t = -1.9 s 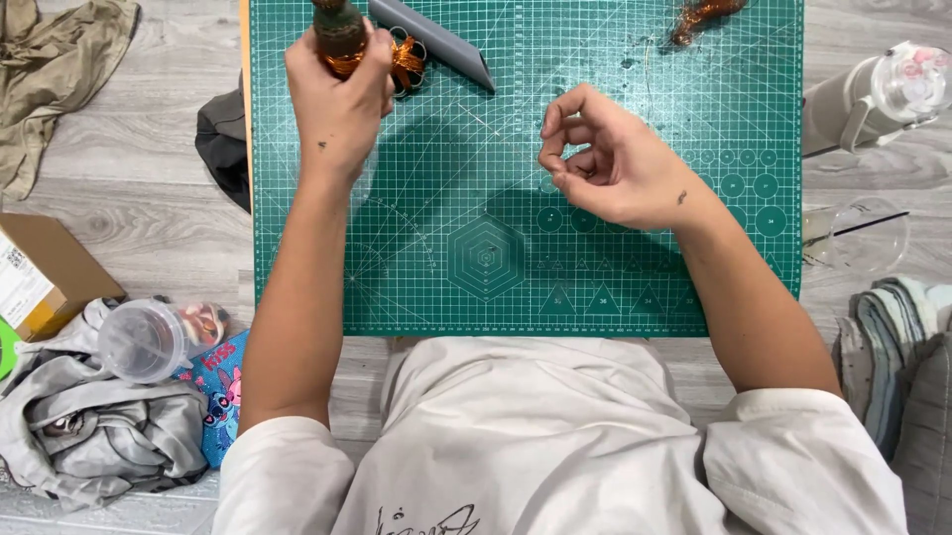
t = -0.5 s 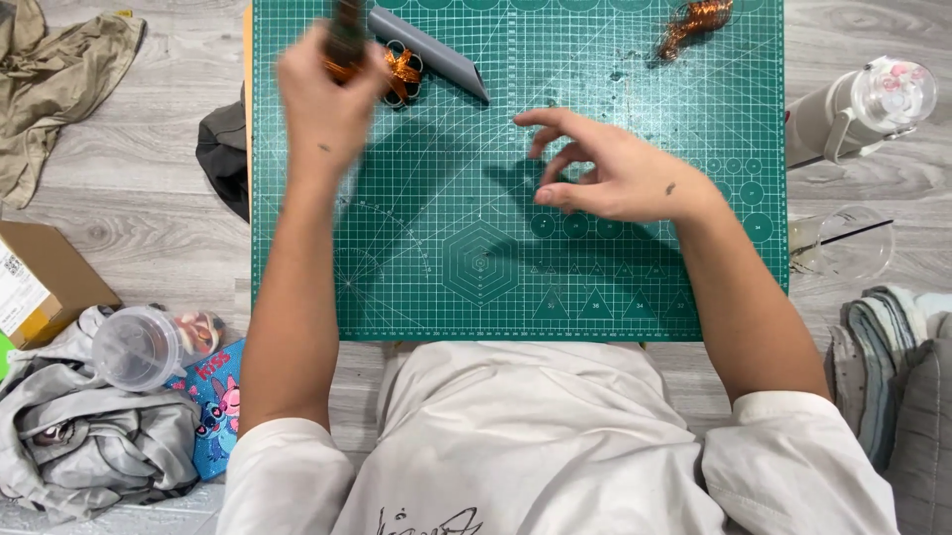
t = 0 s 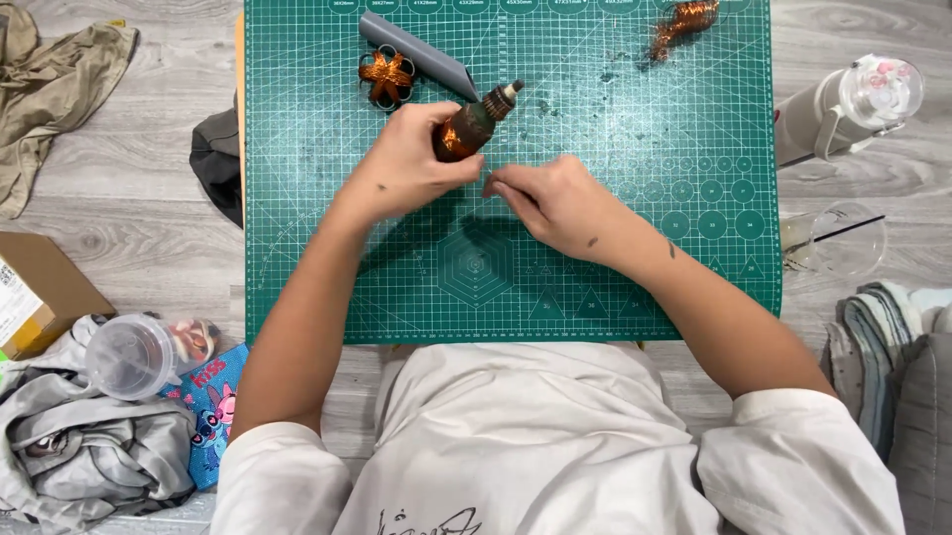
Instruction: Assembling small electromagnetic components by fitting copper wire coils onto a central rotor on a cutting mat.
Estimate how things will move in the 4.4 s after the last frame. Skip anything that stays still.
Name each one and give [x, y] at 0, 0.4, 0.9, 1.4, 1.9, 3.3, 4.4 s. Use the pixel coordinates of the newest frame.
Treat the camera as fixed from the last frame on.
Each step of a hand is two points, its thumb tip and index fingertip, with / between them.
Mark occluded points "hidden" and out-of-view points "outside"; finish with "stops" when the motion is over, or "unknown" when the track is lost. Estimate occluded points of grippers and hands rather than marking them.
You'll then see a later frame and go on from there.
motor rotor with copper windings: [470, 128] [493, 171] [523, 177] [519, 178] [496, 131] [505, 136] [479, 114]
loose copper wire coil: [684, 24] [684, 24] [684, 24] [684, 24] [684, 44] [635, 88] [562, 129]
left hand: [479, 165]/[465, 159] [465, 190]/[474, 154] [488, 196]/[513, 125] [472, 174]/[498, 138] [463, 158]/[471, 114] [482, 170]/[502, 113] [456, 156]/[465, 108]
right hand: [503, 192]/[491, 195] [508, 205]/[515, 221] [536, 175]/[539, 186] [552, 158]/[545, 171] [516, 199]/[521, 213] [511, 199]/[508, 212] [522, 197]/[511, 197]

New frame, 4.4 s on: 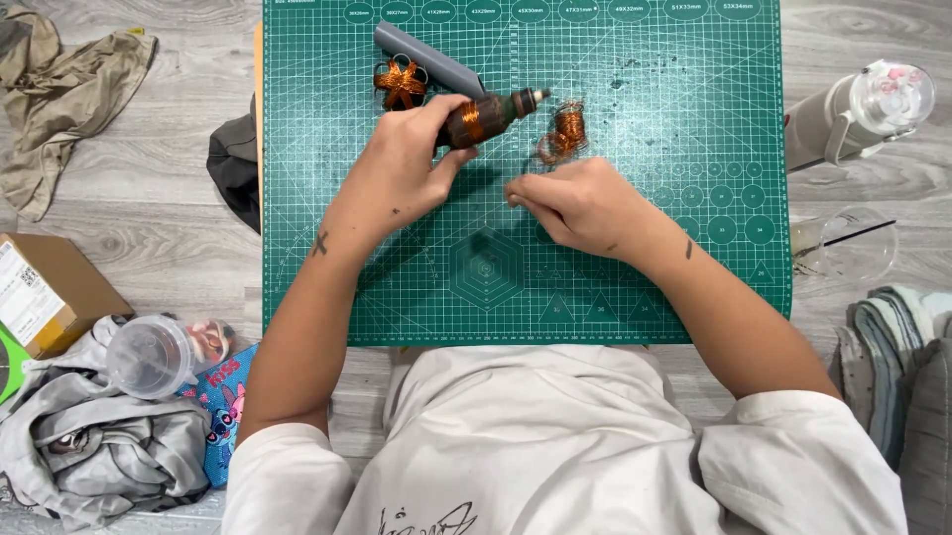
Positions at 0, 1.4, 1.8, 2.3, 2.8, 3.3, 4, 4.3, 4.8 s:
motor rotor with copper windings: [485, 117] [493, 165] [531, 221] [479, 133] [527, 229] [487, 132] [454, 119] [452, 139] [451, 146]
loose copper wire coil: [567, 131] [553, 140] [541, 168] [525, 206] [558, 210] [550, 221] [562, 210] [567, 206] [575, 199]
left hand: [462, 159]/[471, 111] [456, 183]/[470, 149] [509, 229]/[533, 160] [448, 168]/[454, 124] [511, 246]/[529, 184] [498, 175]/[501, 134] [497, 148]/[490, 137] [512, 167]/[488, 156] [509, 181]/[487, 174]
right hand: [528, 199]/[516, 199] [527, 193]/[522, 206] [547, 151]/[535, 159] [522, 183]/[529, 197] [548, 170]/[542, 193] [545, 161]/[523, 167] [544, 159]/[531, 155] [544, 162]/[535, 157] [536, 168]/[525, 170]

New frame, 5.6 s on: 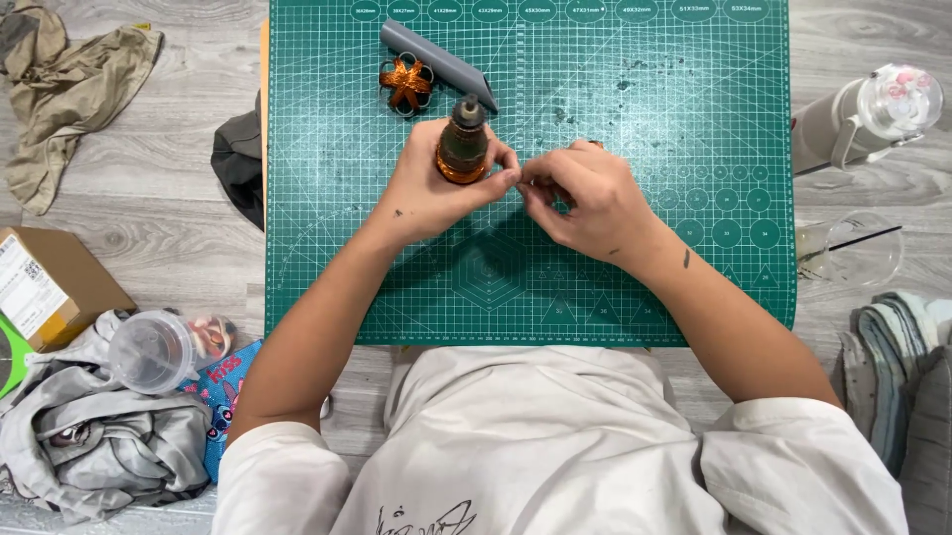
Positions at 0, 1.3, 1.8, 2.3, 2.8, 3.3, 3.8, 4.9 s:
motor rotor with copper windings: [463, 147] [455, 138] [427, 124] [437, 112] [471, 146] [497, 151] [475, 139] [458, 140]
left hand: [511, 181]/[490, 180] [509, 176]/[486, 171] [491, 147]/[463, 144] [478, 136]/[472, 134] [507, 170]/[506, 170] [526, 179]/[520, 177] [518, 173]/[503, 165] [517, 180]/[486, 170]
right hand: [527, 174]/[520, 174] [536, 183]/[530, 179] [576, 146]/[569, 151] [564, 171]/[561, 156] [517, 184]/[520, 173] [525, 181]/[535, 167] [531, 191]/[540, 169] [537, 180]/[537, 173]

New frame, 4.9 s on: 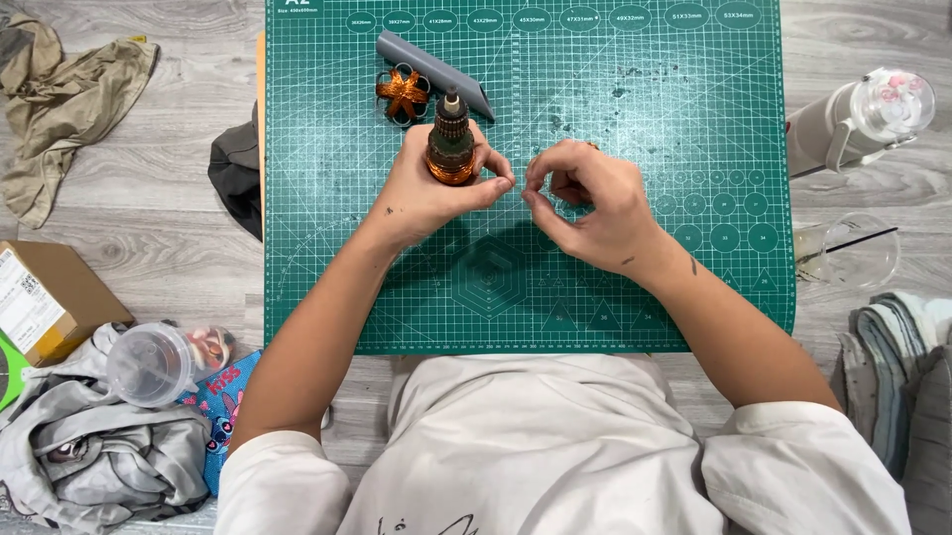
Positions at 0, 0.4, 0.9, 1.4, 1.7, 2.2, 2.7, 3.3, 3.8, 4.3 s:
motor rotor with copper windings: [451, 146] [453, 154] [460, 156] [465, 154] [470, 155] [426, 114] [445, 131] [461, 132] [471, 132] [460, 135]
clear plastic cup with straw: [843, 251] [843, 251] [843, 251] [843, 251] [843, 251] [843, 251] [843, 251] [843, 251] [924, 241] [908, 387]
left hand: [510, 185]/[479, 175] [502, 187]/[483, 180] [501, 186]/[485, 180] [504, 190]/[490, 183] [504, 183]/[494, 179] [480, 142]/[457, 140] [490, 159]/[471, 157] [493, 167]/[479, 164] [504, 171]/[485, 169] [496, 173]/[476, 170]
right hand: [529, 184]/[529, 178] [527, 180]/[526, 185] [526, 176]/[525, 179] [528, 177]/[525, 180] [517, 199]/[516, 202] [560, 165]/[542, 165] [611, 286]/[601, 255] [809, 277]/[906, 217] [845, 258]/[929, 268] [751, 398]/[942, 399]

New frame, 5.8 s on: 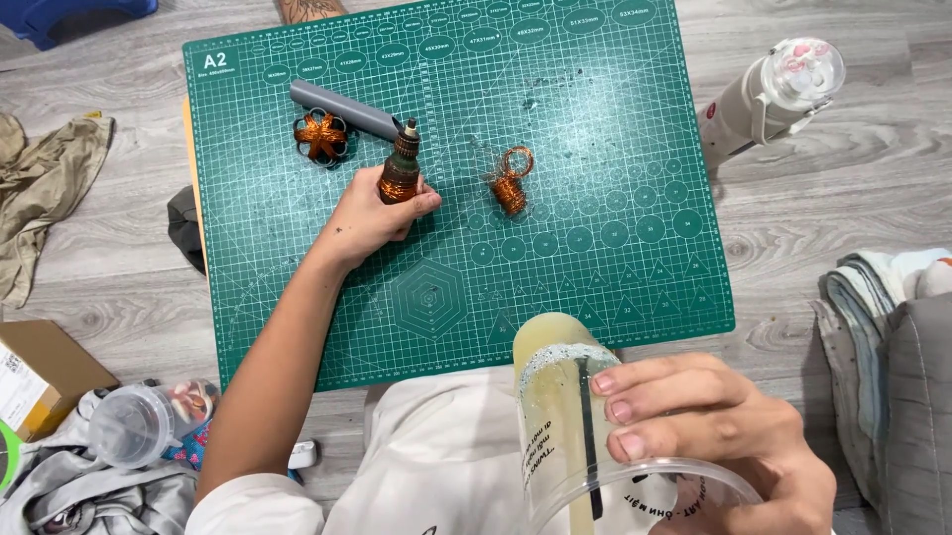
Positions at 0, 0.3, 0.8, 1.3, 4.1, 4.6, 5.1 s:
motor rotor with copper windings: [400, 169] [400, 170] [400, 169] [406, 167] hidden hidden outside
loose copper wire coil: [509, 186] [509, 186] [509, 186] [509, 186] [586, 69] [595, 78] [579, 104]
clear plastic cup with straw: [598, 438] [602, 441] [630, 436] [872, 239] [821, 268] stops
right hand: outside/[693, 511] outside/[695, 518] [663, 512]/[744, 490] [908, 278]/[937, 270] [591, 88]/[594, 54] [600, 100]/[599, 61] [187, 265]/[89, 102]

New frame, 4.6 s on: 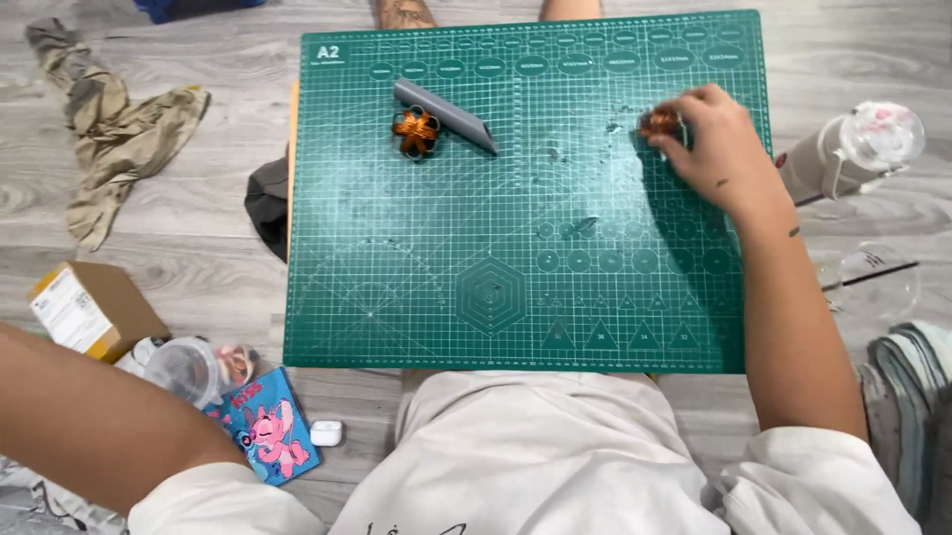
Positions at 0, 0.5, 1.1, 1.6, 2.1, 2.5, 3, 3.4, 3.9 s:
motor rotor with copper windings: hidden outside [252, 20] [368, 71] [514, 181] [493, 188] [553, 259] [486, 196] [520, 234]
right hand: [657, 142]/[660, 108] [324, 218]/[293, 76] [625, 225]/[599, 263] [722, 211]/[691, 216] [519, 223]/[508, 190] [533, 236]/[536, 254] [572, 190]/[562, 202] [522, 278]/[511, 286] [545, 251]/[545, 269]

